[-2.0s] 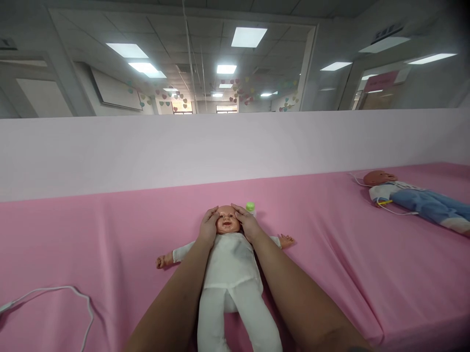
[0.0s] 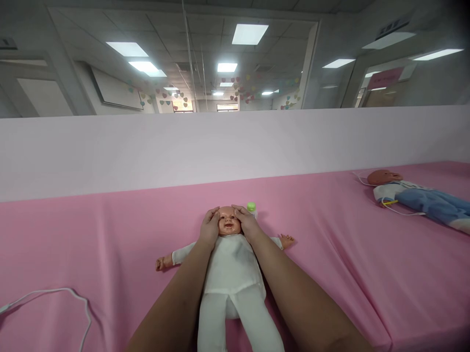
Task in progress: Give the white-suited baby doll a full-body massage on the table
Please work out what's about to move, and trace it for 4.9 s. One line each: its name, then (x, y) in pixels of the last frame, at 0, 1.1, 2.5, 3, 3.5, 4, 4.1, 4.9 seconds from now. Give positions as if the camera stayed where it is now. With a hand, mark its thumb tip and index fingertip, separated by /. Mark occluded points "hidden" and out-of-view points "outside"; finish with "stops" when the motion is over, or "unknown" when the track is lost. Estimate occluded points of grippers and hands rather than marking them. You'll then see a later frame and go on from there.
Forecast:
left hand: (220, 212)/(220, 209) (228, 224)/(219, 208) (227, 221)/(216, 207) (221, 218)/(216, 207) (223, 218)/(217, 207) (224, 220)/(217, 208) (223, 219)/(216, 208) (228, 220)/(216, 208)
right hand: (234, 211)/(232, 207) (228, 227)/(236, 202) (227, 223)/(235, 203) (234, 216)/(235, 203) (231, 217)/(234, 203) (231, 220)/(234, 203) (233, 218)/(234, 203) (229, 221)/(234, 203)

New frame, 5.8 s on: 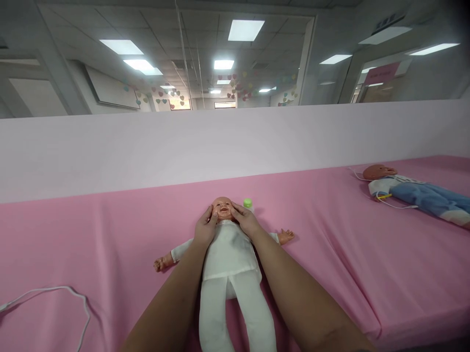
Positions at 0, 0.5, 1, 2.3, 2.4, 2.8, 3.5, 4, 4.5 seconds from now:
right hand: (231, 209)/(229, 202) (226, 218)/(231, 201) (232, 209)/(231, 201) (233, 207)/(231, 201) (232, 208)/(230, 201) (225, 217)/(229, 201) (230, 210)/(228, 202) stops

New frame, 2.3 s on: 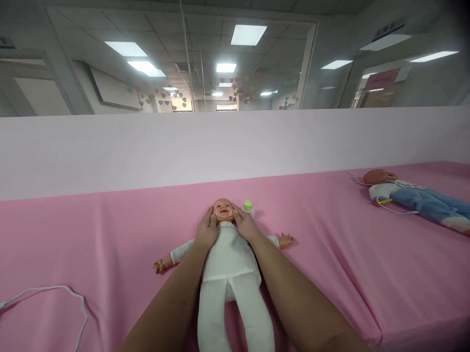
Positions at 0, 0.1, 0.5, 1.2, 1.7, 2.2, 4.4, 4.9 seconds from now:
white-suited baby doll: (229, 258) (229, 258) (229, 259) (226, 259) (226, 257) (226, 257) (231, 270) (231, 270)
left hand: (214, 214)/(212, 208) (216, 214)/(212, 208) (222, 219)/(211, 208) (215, 216)/(211, 209) (213, 214)/(211, 209) (214, 214)/(212, 208) (247, 199)/(252, 204) unknown
right hand: (233, 209)/(231, 203) (232, 210)/(231, 203) (225, 219)/(230, 203) (230, 213)/(228, 204) (232, 211)/(227, 205) (233, 211)/(229, 205) (244, 206)/(240, 201) (236, 206)/(233, 198)

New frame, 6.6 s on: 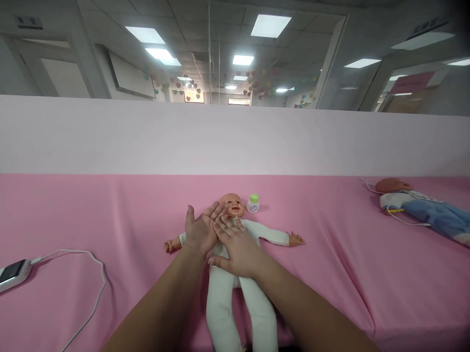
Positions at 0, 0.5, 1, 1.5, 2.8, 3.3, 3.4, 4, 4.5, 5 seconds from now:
left hand: (193, 205)/(218, 202) (188, 204)/(215, 199) (198, 204)/(224, 203) (192, 203)/(217, 200) (227, 230)/(231, 225) (230, 234)/(231, 225) (231, 233)/(232, 225) (243, 304)/(258, 267) (239, 252)/(240, 225) (224, 232)/(224, 221)
right hand: (208, 263)/(212, 222) (204, 292)/(203, 231) (206, 263)/(213, 220) (199, 297)/(202, 231) (244, 336)/(226, 281) (237, 262)/(232, 231) (240, 251)/(237, 225) (249, 233)/(245, 223) (250, 235)/(245, 222) (250, 243)/(244, 228)

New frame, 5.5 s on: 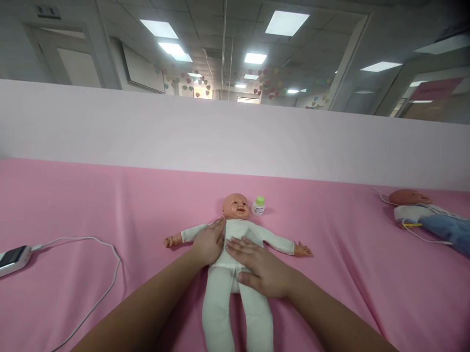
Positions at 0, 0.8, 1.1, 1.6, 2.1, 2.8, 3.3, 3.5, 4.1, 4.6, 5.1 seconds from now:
left hand: (223, 233)/(226, 219) (222, 237)/(225, 221) (254, 335)/(266, 276) (248, 252)/(248, 229) (220, 228)/(220, 220) (220, 228)/(220, 221) (221, 231)/(220, 223) (248, 279)/(256, 254) (245, 243)/(247, 229) (223, 232)/(227, 221) (225, 233)/(229, 226)
right hand: (236, 280)/(225, 247) (260, 233)/(254, 230) (260, 235)/(254, 230) (259, 236)/(253, 229) (261, 237)/(253, 233) (235, 265)/(228, 236) (253, 239)/(256, 226) (254, 239)/(255, 227) (254, 242)/(254, 228) (255, 256)/(250, 231) (239, 279)/(229, 240)

